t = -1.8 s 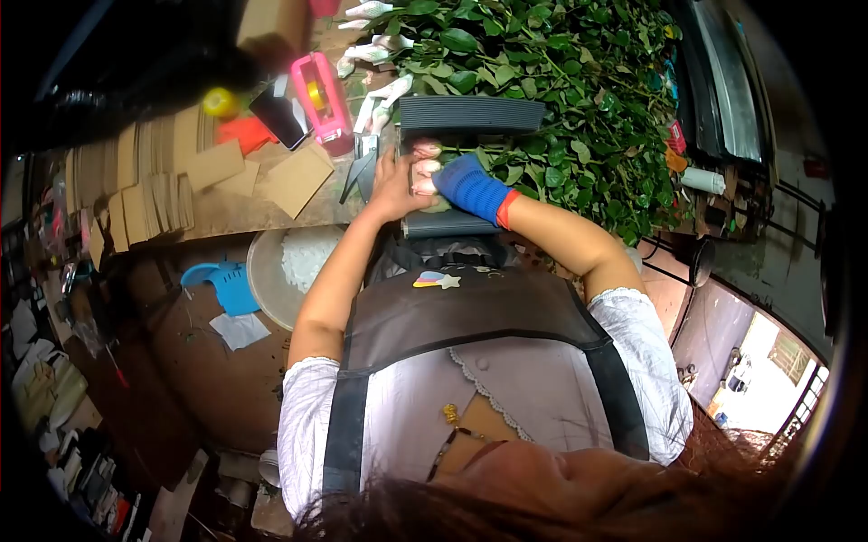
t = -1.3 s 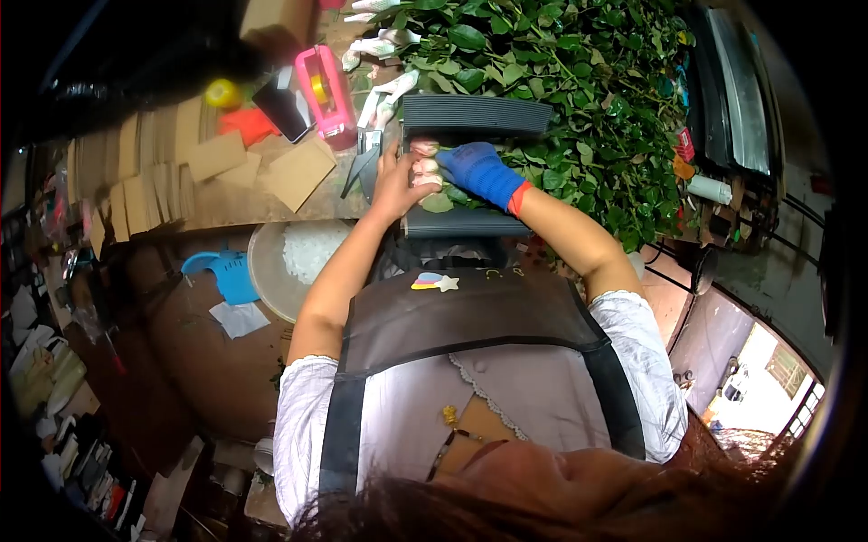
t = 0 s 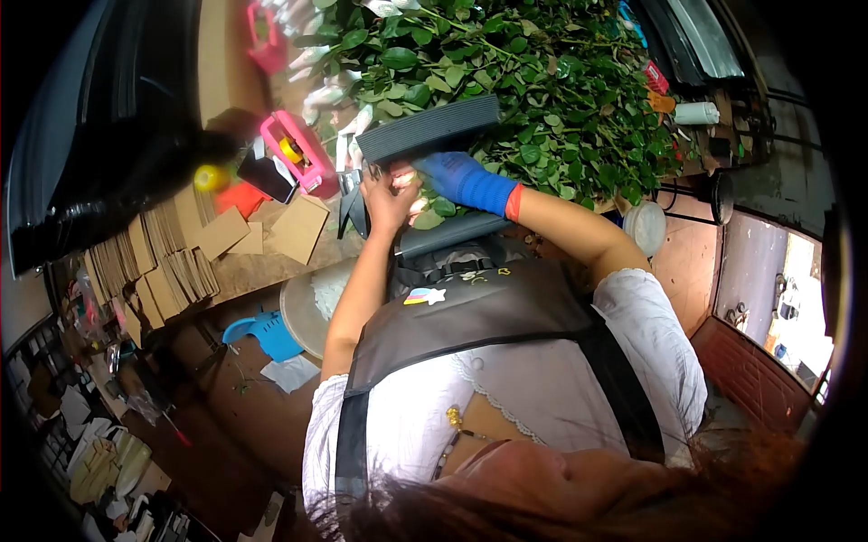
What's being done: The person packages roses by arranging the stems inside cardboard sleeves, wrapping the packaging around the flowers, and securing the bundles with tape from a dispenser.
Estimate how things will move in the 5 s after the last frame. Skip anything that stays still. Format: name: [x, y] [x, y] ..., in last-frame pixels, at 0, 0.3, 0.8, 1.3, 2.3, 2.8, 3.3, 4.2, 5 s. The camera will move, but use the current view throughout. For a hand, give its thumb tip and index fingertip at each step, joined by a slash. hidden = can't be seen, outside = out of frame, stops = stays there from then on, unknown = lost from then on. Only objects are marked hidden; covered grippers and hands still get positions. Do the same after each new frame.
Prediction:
dark gray corrugated wrapping sheet: hidden hidden [71, 153] [122, 130] [407, 102] [427, 104] [422, 99] [429, 111] [417, 120]
brown cardboard card: [297, 228] [297, 228] [297, 228] [297, 228] [297, 228] [297, 228] [297, 228] [275, 244] [423, 190]
row of pink roses: [411, 187] [410, 188] [409, 193] [398, 207] hidden hidden hidden hidden hidden
left hand: [417, 184]/[394, 171] [416, 185]/[398, 173] [407, 191]/[381, 173] [77, 134]/[63, 131] [380, 186]/[378, 201] [419, 201]/[410, 188] [436, 209]/[424, 177] [432, 185]/[432, 161] [414, 206]/[416, 197]
right hand: [428, 180]/[416, 165] [422, 182]/[415, 169] [419, 182]/[410, 168] [430, 210]/[412, 184] [481, 190]/[488, 178] [468, 199]/[466, 186] [391, 153]/[383, 129] [336, 227]/[329, 221] [441, 193]/[454, 187]

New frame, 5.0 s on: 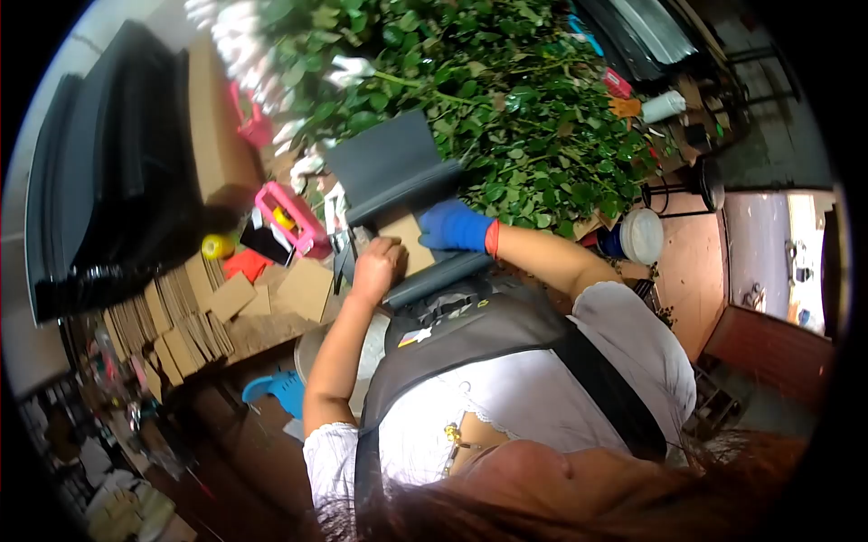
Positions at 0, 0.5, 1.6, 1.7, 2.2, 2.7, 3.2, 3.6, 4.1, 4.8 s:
dark gray corrugated wrapping sheet: [393, 176] [397, 180] [393, 174] [393, 171] [393, 173] [391, 170] [374, 150] [370, 142] [379, 157] [379, 154]
pair of leafy roses: [420, 87] [438, 87] [461, 226] [458, 221] [457, 232] [468, 237] stops
leafy rose stem: hidden hidden hidden hidden hidden hidden [437, 31] outside [513, 74] [472, 208]
left hand: [399, 258]/[400, 248] [405, 256]/[404, 247] [399, 269]/[412, 246] [401, 266]/[412, 239] [413, 273]/[415, 249] [414, 276]/[410, 245] [410, 257]/[414, 242] [410, 256]/[416, 243] [410, 255]/[411, 246] [404, 255]/[401, 228]
right hand: [422, 241]/[435, 234] [525, 117]/[523, 95] [541, 216]/[523, 182] [537, 216]/[518, 180] [543, 207]/[524, 185] [551, 227]/[530, 196] [438, 53]/[431, 37] [504, 4]/outside [605, 84]/[583, 44] [499, 124]/[489, 115]

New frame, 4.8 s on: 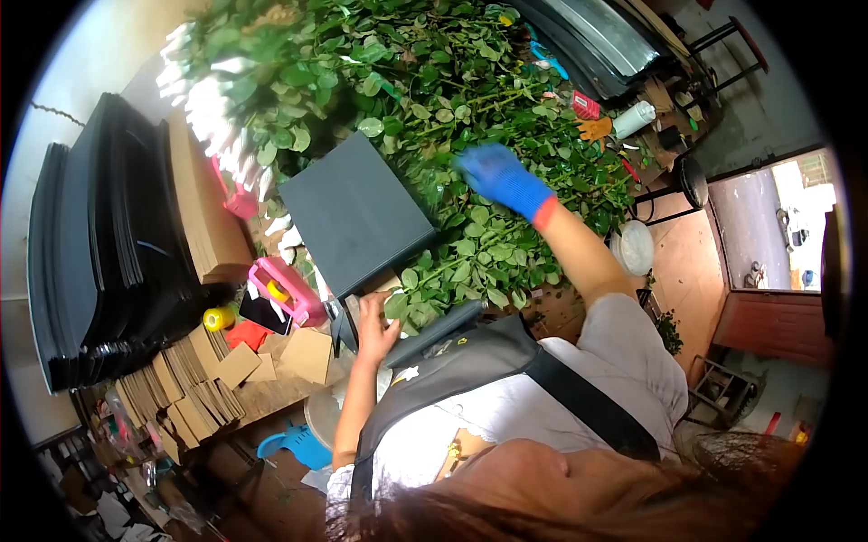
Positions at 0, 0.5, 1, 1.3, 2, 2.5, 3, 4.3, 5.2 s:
dark gray corrugated wrapping sheet: [359, 224] [348, 211] [355, 217] [361, 221] stops
pair of leafy roses: [459, 281] [459, 281] [459, 281] [459, 281] [459, 281] [459, 281] [459, 281] [459, 281] [433, 299]
leafy rose stem: hidden [415, 86] [445, 235] [457, 259] [449, 260] hidden hidden hidden hidden
leafy rose stem: hidden hidden hidden hidden [296, 81] [446, 218] [406, 285] [401, 275] [399, 279]
left hand: [395, 318]/[389, 293] [393, 309]/[390, 297] [393, 309]/[379, 291] [394, 310]/[379, 289] [396, 308]/[381, 287] [396, 307]/[376, 287] [394, 304]/[380, 287] [322, 318]/[333, 323] [385, 316]/[378, 326]
right hand: [470, 179]/[460, 171] [474, 78]/[472, 68] [550, 193]/[544, 177] [534, 222]/[529, 212] [388, 74]/[373, 62] [534, 172]/[514, 159] [416, 297]/[404, 275] [406, 285]/[411, 269] [413, 304]/[414, 298]

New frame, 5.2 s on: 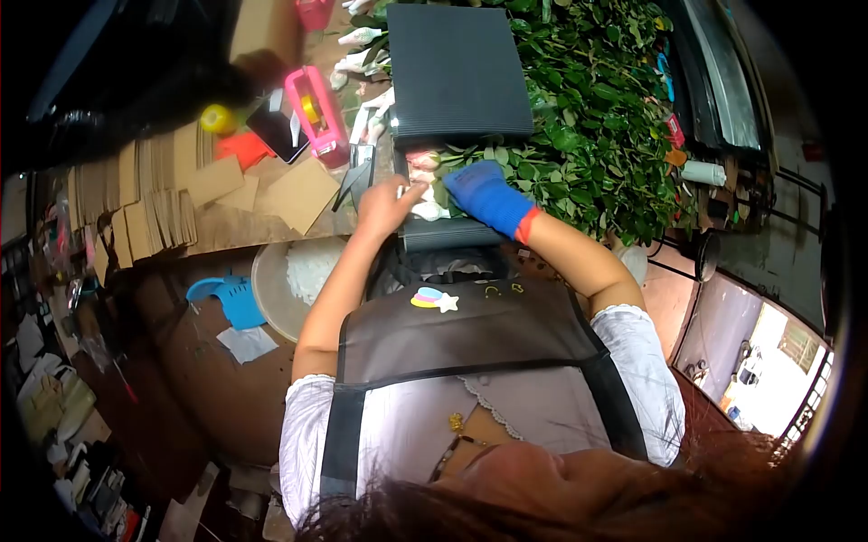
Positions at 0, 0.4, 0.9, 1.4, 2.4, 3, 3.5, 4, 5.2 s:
dark gray corrugated wrapping sheet: [458, 84] [458, 84] [458, 84] [458, 84] [458, 84] [458, 84] [458, 84] [458, 84] [491, 96]
leafy rose stem: [461, 160] [461, 160] [461, 160] [461, 160] [461, 160] [443, 160] [437, 156] [437, 157] hidden
white mesh bud sleeve: [412, 194] [365, 200] hidden hidden hidden hidden hidden hidden hidden
white mesh bud sleeve: [429, 210] [429, 210] [423, 210] [270, 294] hidden hidden hidden hidden hidden
left hand: [422, 187]/[405, 195] [359, 187]/[359, 200] [419, 200]/[412, 215] [323, 285]/[307, 277] [431, 208]/[408, 164] [433, 183]/[420, 168] [431, 186]/[415, 169] [432, 170]/[408, 151] [422, 172]/[409, 153]
right hand: [454, 191]/[456, 186] [452, 195]/[456, 185] [452, 201]/[454, 199] [450, 206]/[451, 203] [446, 198]/[450, 194] [449, 186]/[447, 169] [444, 166]/[447, 158] [445, 176]/[449, 164] [564, 150]/[548, 134]

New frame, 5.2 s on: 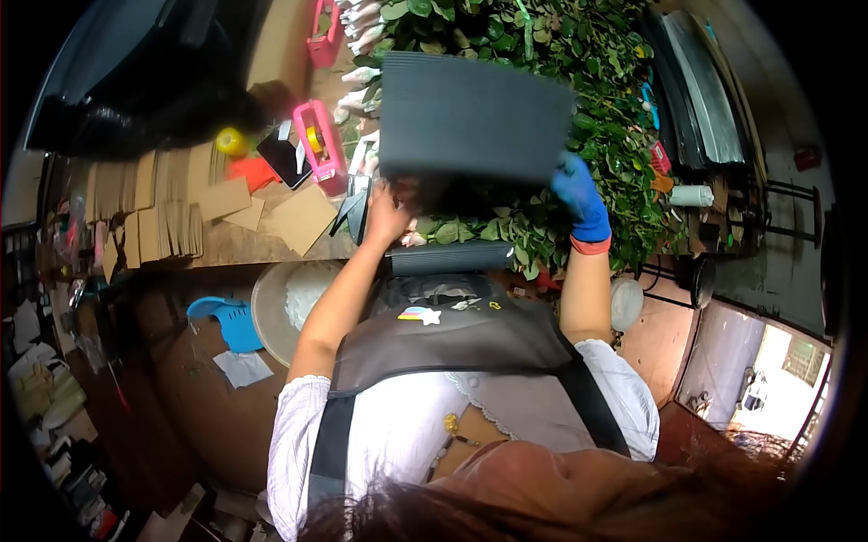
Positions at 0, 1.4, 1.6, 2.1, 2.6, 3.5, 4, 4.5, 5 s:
dark gray corrugated wrapping sheet: [472, 129] [452, 166] [455, 165] [461, 172] [445, 170] stops
brown cardboard card: [302, 218] [293, 226] [295, 229] [436, 210] [425, 209] [426, 210] [426, 209] [426, 212] [423, 196]
leafy rose stem: hidden hidden hidden hidden hidden hidden [446, 60] [475, 36] [510, 232]
left hand: [413, 202]/[402, 184] [437, 218]/[452, 192] [437, 217]/[451, 190] [440, 227]/[445, 198] [419, 226]/[418, 217] [419, 225]/[422, 214] [418, 224]/[422, 214] [418, 225]/[422, 215] [425, 247]/[412, 180]
right hand: [538, 174]/[523, 160] [305, 226]/[294, 223] [305, 223]/[296, 222] [446, 209]/[450, 213] [438, 212]/[452, 209] [529, 45]/[527, 31] [461, 72]/[463, 62] [560, 46]/[544, 21] [551, 226]/[540, 217]

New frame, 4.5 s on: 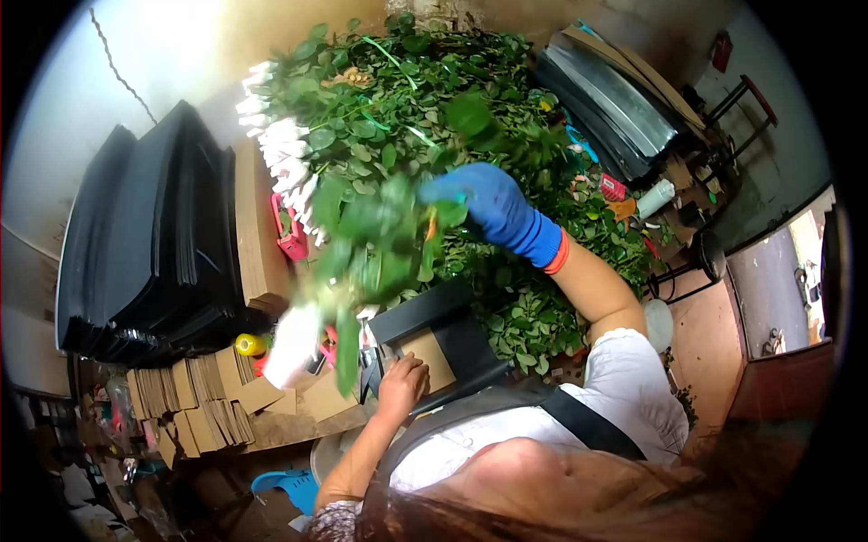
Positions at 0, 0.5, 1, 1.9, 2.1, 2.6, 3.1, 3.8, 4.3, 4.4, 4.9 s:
leafy rose stem: [387, 237] [500, 351] [490, 351] hidden hidden [486, 353] [481, 354] stops
bunch of roses with white bud sleeves: [369, 98] [369, 98] [369, 98] [344, 78] [346, 56] [389, 162] [433, 232] stops
leafy rose stem: hidden hidden hidden hidden hidden hidden hidden [406, 181] [425, 199] [429, 203] [438, 221]
left hand: [425, 376]/[425, 368] [437, 392]/[405, 345] [424, 390]/[428, 376] [424, 374]/[428, 360] [425, 378]/[427, 364] [424, 389]/[429, 374] stops
right hand: [453, 202]/[429, 192] [532, 329]/[520, 327] [515, 318]/[506, 302] [376, 65]/[356, 59] [396, 34]/[370, 21] [436, 167]/[416, 150] [506, 219]/[497, 212] [430, 180]/[425, 180] [478, 198]/[464, 179] [488, 211]/[470, 196] [517, 217]/[484, 202]

